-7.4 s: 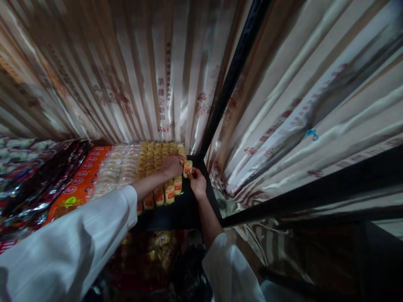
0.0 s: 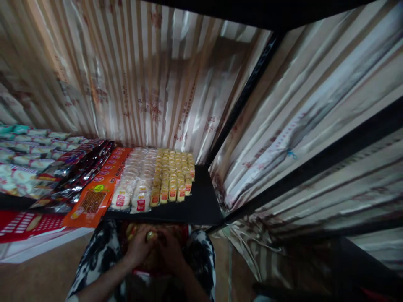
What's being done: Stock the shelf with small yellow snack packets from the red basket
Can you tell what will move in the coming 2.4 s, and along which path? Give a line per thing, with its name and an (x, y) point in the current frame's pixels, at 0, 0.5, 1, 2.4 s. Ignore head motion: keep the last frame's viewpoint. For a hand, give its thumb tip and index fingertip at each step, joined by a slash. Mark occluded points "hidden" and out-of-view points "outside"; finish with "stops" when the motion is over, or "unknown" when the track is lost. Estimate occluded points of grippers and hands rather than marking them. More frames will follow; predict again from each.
small yellow snack packet: (151, 236) (193, 205) (199, 179) (194, 176)
left hand: (150, 239)/(156, 232) (187, 206)/(195, 201) (196, 200)/(196, 192) (192, 193)/(195, 183)
right hand: (156, 240)/(154, 231) (193, 211)/(192, 204) (199, 184)/(200, 181) (195, 180)/(196, 177)

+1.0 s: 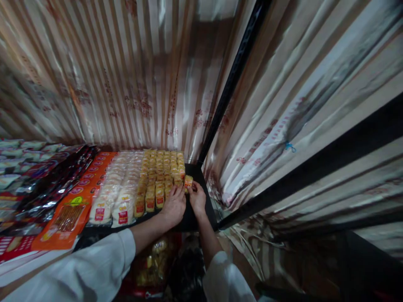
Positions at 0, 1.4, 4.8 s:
left hand: (185, 206)/(186, 196) (182, 198)/(186, 186) (149, 260)/(153, 256)
right hand: (190, 187)/(191, 182) (185, 183)/(187, 178) (150, 258)/(152, 245)

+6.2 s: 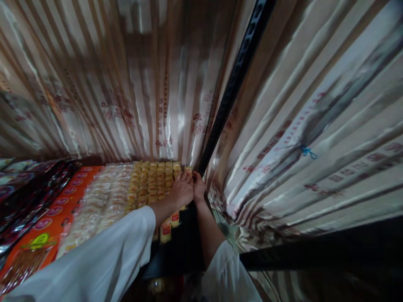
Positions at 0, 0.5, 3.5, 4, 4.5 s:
small yellow snack packet: (188, 171) (189, 171) (181, 175) stops
right hand: (192, 178)/(192, 172) (192, 175)/(192, 172) outside/(134, 295) outside/(134, 294) outside/(152, 282)

